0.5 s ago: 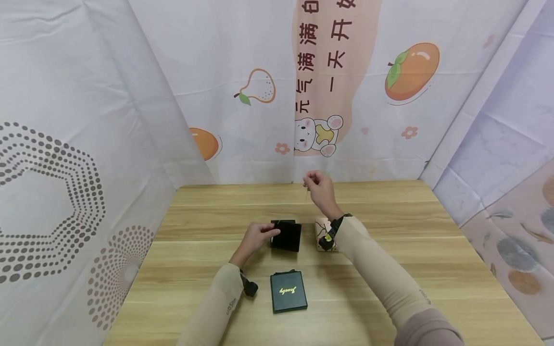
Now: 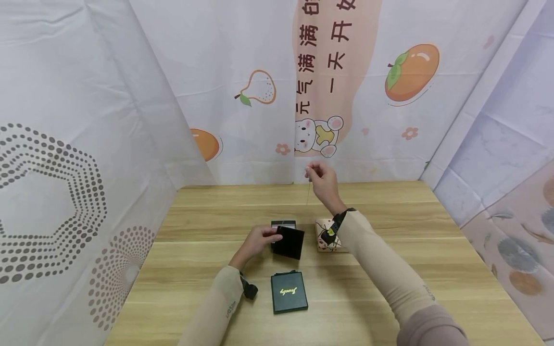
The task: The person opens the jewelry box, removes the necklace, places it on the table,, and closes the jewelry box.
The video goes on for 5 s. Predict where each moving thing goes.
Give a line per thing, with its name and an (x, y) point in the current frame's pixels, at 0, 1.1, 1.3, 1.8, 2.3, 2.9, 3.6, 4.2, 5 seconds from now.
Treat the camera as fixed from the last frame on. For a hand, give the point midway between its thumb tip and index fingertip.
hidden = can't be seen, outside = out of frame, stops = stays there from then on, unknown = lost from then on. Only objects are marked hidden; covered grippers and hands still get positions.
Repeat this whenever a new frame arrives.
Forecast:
black foam insert pad: (289, 242) (287, 250) (285, 244) (275, 227) stops
thin silver pendant necklace: (307, 195) (319, 190) (324, 187) (324, 188) (321, 189) (314, 192) (309, 195) (304, 204) (300, 214)
left hand: (280, 239) (278, 245) (276, 241) (264, 223) stops
right hand: (305, 168) (319, 157) (323, 153) (321, 156) (315, 160) (307, 169) (305, 172) (302, 188) (300, 236)

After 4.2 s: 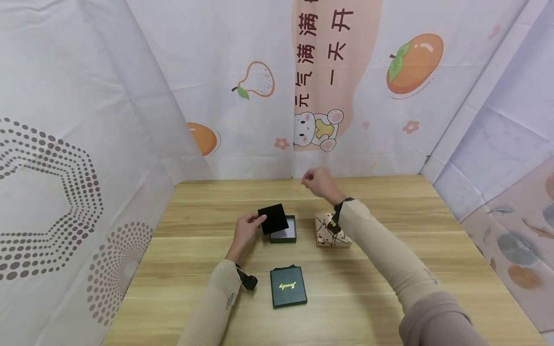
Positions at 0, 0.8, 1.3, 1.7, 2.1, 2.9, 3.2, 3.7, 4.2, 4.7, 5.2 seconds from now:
thin silver pendant necklace: (303, 199) (296, 211) (298, 218) (299, 222) (300, 224) (302, 226) (302, 226) (300, 227) (300, 228) (299, 227) (302, 243)
right hand: (301, 184) (300, 231) (301, 242) (300, 249) (300, 252) (300, 252) (298, 249) (297, 244) (297, 238) (297, 234) (297, 230)

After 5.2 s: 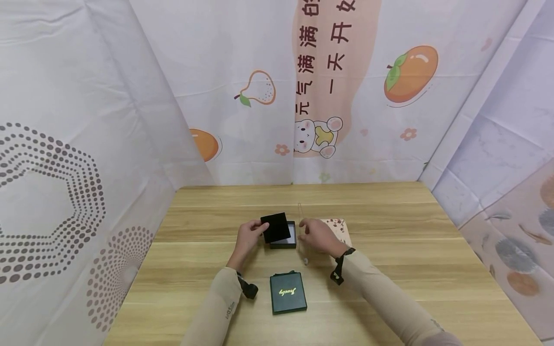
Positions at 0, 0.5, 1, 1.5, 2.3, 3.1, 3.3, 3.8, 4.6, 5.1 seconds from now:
right hand: (298, 235) (297, 231) (295, 228) (294, 226) (287, 229) unknown

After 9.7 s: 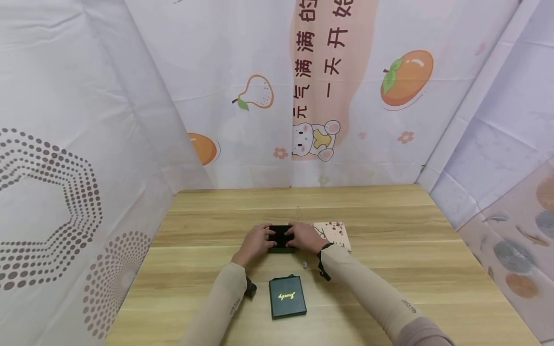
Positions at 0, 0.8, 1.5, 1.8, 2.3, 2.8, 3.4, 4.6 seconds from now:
right hand: (283, 243) (283, 243) (283, 243) (283, 243) (283, 243) (284, 240) (282, 244) (276, 263)

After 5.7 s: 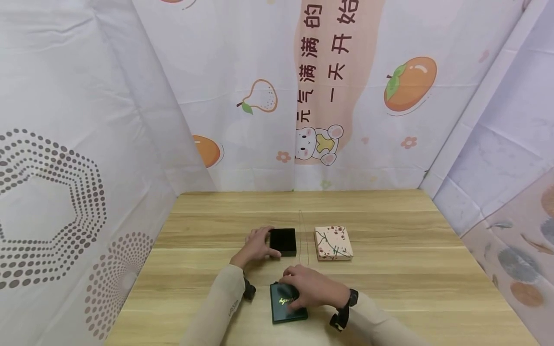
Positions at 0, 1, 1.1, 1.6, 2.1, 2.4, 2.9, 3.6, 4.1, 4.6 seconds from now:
dark green jewelry box lid with gold lettering: (288, 302) (288, 302) (288, 302) (288, 302) (288, 302) (287, 301) (287, 298) (286, 285) (287, 277) (289, 262)
right hand: (281, 302) (287, 312) (287, 312) (287, 314) (286, 311) (284, 310) (284, 307) (284, 293) (285, 285) (287, 269)

